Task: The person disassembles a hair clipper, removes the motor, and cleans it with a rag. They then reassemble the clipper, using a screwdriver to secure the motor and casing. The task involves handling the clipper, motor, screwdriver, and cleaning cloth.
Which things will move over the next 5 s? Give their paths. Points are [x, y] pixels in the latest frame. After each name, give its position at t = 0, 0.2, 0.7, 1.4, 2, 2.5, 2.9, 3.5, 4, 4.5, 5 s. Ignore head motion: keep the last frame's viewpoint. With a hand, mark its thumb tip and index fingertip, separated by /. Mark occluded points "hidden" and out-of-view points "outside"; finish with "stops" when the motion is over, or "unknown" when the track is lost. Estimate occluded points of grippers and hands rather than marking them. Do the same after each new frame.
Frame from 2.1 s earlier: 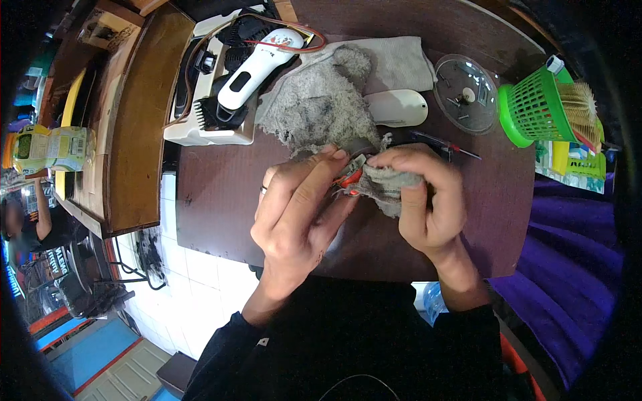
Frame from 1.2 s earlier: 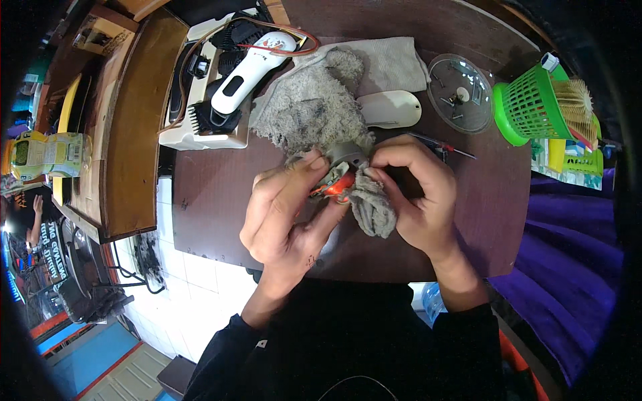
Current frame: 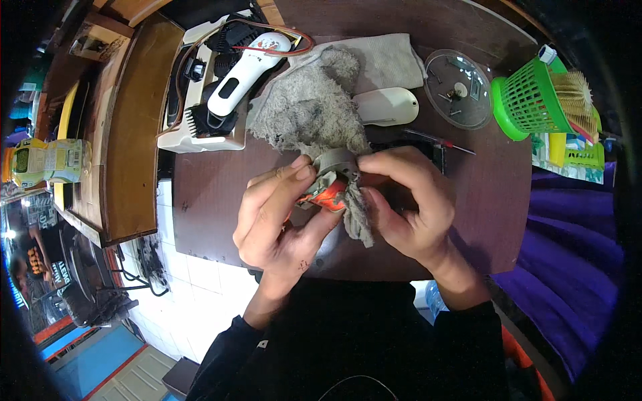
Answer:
copper coil clipper motor: [330, 187] [331, 187] [335, 193] [346, 202] [351, 192] [352, 178] [342, 167] [344, 185] [333, 213] [323, 188] [322, 178]
left hand: [341, 198]/[307, 170] [342, 197]/[306, 169] [346, 206]/[306, 175] [355, 218]/[319, 190] [352, 208]/[328, 186] [350, 198]/[326, 172] [346, 200]/[316, 154] [350, 225]/[329, 166] [352, 263]/[325, 178] [348, 230]/[306, 160] [293, 209]/[318, 154]
right hand: [359, 189]/[361, 154] [361, 193]/[366, 167] [360, 204]/[371, 178] [358, 222]/[360, 179] [353, 217]/[343, 166] [355, 205]/[359, 164] [371, 183]/[349, 150] [366, 184]/[376, 166] [372, 169]/[381, 153] [403, 149]/[404, 140] [387, 182]/[398, 128]

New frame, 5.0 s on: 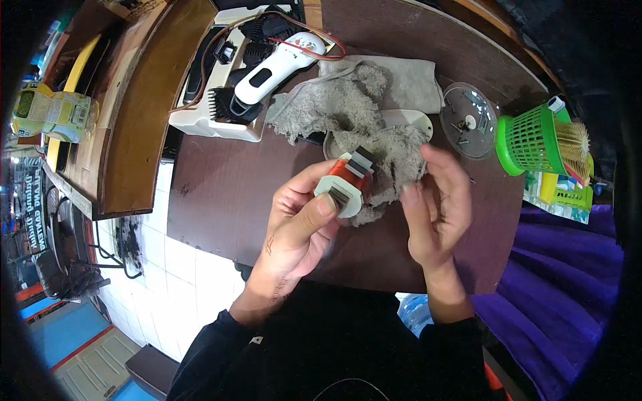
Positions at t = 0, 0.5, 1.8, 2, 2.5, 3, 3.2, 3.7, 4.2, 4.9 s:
copper coil clipper motor: [347, 183] [351, 187] [342, 191] [349, 193] [331, 187] [196, 158] [203, 150] [424, 177] [416, 178] [414, 181]
fluffy grey rag: [345, 120] [340, 115] [337, 114] [339, 115] [335, 115] [320, 122] [318, 122] [324, 112] stops
open black clipper body: [432, 179] [432, 179] [432, 179] [432, 179] [432, 179] [432, 179] [432, 179] [432, 179] [432, 179] [397, 178]
left hand: [318, 209]/[342, 160] [318, 215]/[347, 159] [344, 206]/[324, 164] [344, 205]/[329, 165] [336, 199]/[317, 159] [213, 175]/[173, 144] [227, 172]/[176, 128] [407, 192]/[421, 157] [400, 193]/[416, 158] [402, 200]/[417, 163]
right hand: [404, 196]/[421, 148] [339, 268]/[385, 175] [341, 260]/[366, 180] [341, 255]/[364, 176] [337, 257]/[356, 180] [287, 239]/[282, 182] [325, 239]/[301, 212] [491, 145]/[491, 130] [480, 145]/[479, 133] [474, 144]/[473, 128]

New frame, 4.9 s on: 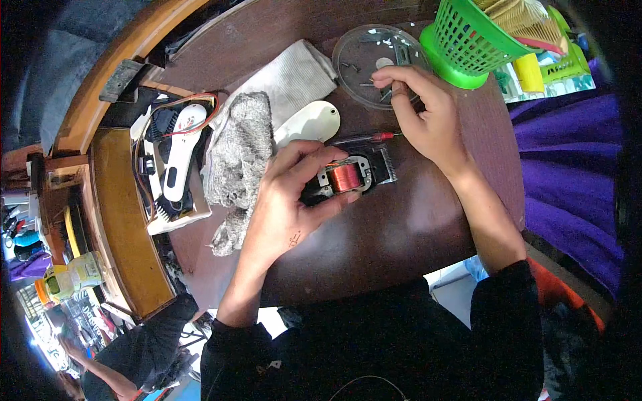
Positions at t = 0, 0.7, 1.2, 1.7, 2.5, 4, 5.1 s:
screwdriver with clear and red handle: [375, 137] [375, 137] [357, 141] [444, 62] [428, 64] [411, 104] [381, 147]
left hand: [348, 199]/[341, 156] [355, 207]/[327, 149] [341, 216]/[310, 154] [328, 212]/[312, 162] [329, 209]/[313, 163] [329, 207]/[314, 162] [333, 208]/[313, 158]
right hand: [400, 89]/[383, 74] [379, 127]/[372, 115] [383, 137]/[368, 120] [439, 79]/[439, 55] [427, 65]/[436, 53] [413, 92]/[414, 71] [364, 162]/[373, 120]

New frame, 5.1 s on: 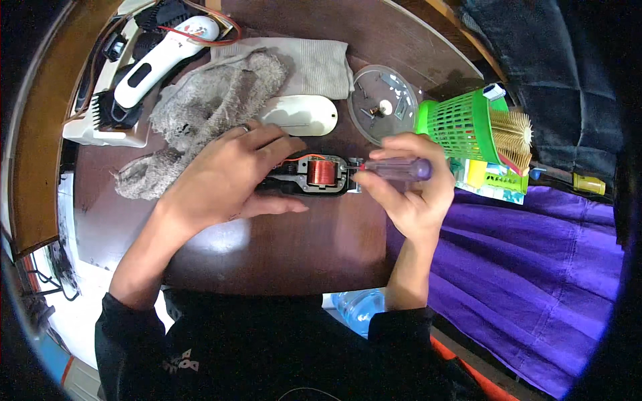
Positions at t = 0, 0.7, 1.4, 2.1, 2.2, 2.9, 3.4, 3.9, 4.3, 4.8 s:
screwdriver with clear and red handle: [383, 168] [392, 157] [391, 155] [386, 157] [386, 166] [383, 164] [381, 155] [385, 159] [435, 114] [424, 130]
open black clipper body: [299, 175] [294, 180] [294, 180] [294, 180] [294, 180] [294, 180] [294, 180] [331, 182] [315, 173] [305, 173]
left hand: [291, 201]/[298, 144] [367, 178]/[375, 169] [363, 172]/[371, 170] [362, 176]/[373, 174] [364, 174]/[375, 169] [371, 184]/[366, 166] [340, 197]/[359, 149] [326, 207]/[341, 159] [323, 207]/[346, 145] [280, 198]/[296, 161]
right hand: [355, 173]/[386, 145] [428, 169]/[430, 126] [419, 154]/[425, 116] [414, 167]/[422, 131] [406, 170]/[416, 131] [413, 173]/[419, 142] [405, 159]/[410, 130] [388, 163]/[404, 145] [456, 118]/[443, 114] [437, 125]/[428, 124]

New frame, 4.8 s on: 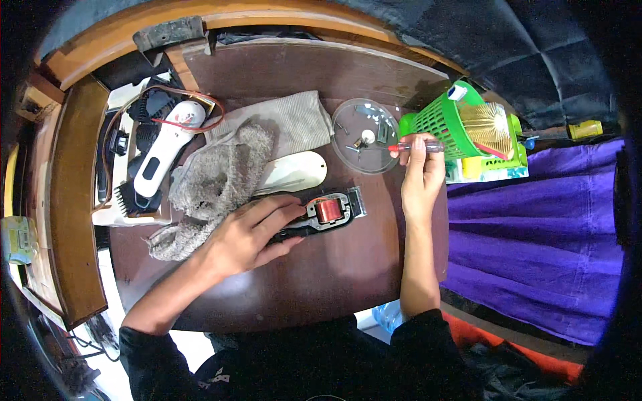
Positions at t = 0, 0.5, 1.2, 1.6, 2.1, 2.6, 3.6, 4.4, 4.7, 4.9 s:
screwdriver with clear and red handle: [405, 147] [400, 148] [405, 151] [382, 168] [382, 157] [380, 160] [381, 180] [363, 170] [363, 171] [359, 179]
small metal screw: hidden hidden [350, 157] [333, 188] hidden hidden hidden hidden hidden [266, 196]
left hand: [295, 242]/[300, 209] [294, 240]/[299, 203] [294, 241]/[297, 203] [296, 240]/[299, 203] [293, 240]/[296, 203] [294, 240]/[296, 203] [295, 241]/[299, 203] [252, 195]/[268, 179] [253, 198]/[263, 188] [258, 199]/[260, 190]
right hand: [415, 140]/[408, 141] [412, 142]/[408, 139] [434, 145]/[421, 138] [420, 153]/[400, 146] [395, 150]/[391, 146] [387, 156]/[389, 146] [416, 171]/[394, 160] [384, 163]/[373, 153] [381, 164]/[374, 154] [379, 174]/[372, 162]

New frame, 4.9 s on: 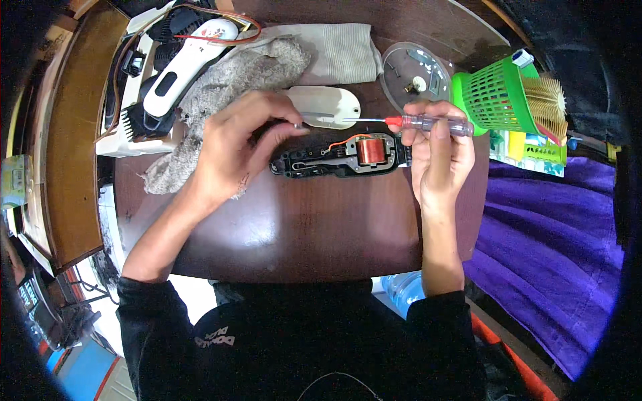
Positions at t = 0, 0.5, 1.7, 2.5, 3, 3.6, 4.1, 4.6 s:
screwdriver with clear and red handle: [411, 122] [394, 138] [407, 139] [427, 132] [423, 136] [420, 125] [428, 124] [431, 128]
small metal screw: [300, 125] [305, 131] [326, 146] hidden hidden [307, 131] [353, 145] [353, 139]
left hand: [289, 129]/[293, 118] [295, 134]/[301, 123] [312, 162]/[319, 126] [279, 148]/[305, 133] [283, 142]/[300, 129] [299, 138]/[297, 123] [332, 146]/[342, 146] [333, 147]/[346, 145]
right hand: [436, 121]/[428, 107] [427, 149]/[419, 120] [431, 144]/[433, 119] [444, 124]/[446, 113] [444, 125]/[441, 116] [437, 116]/[432, 107] stops

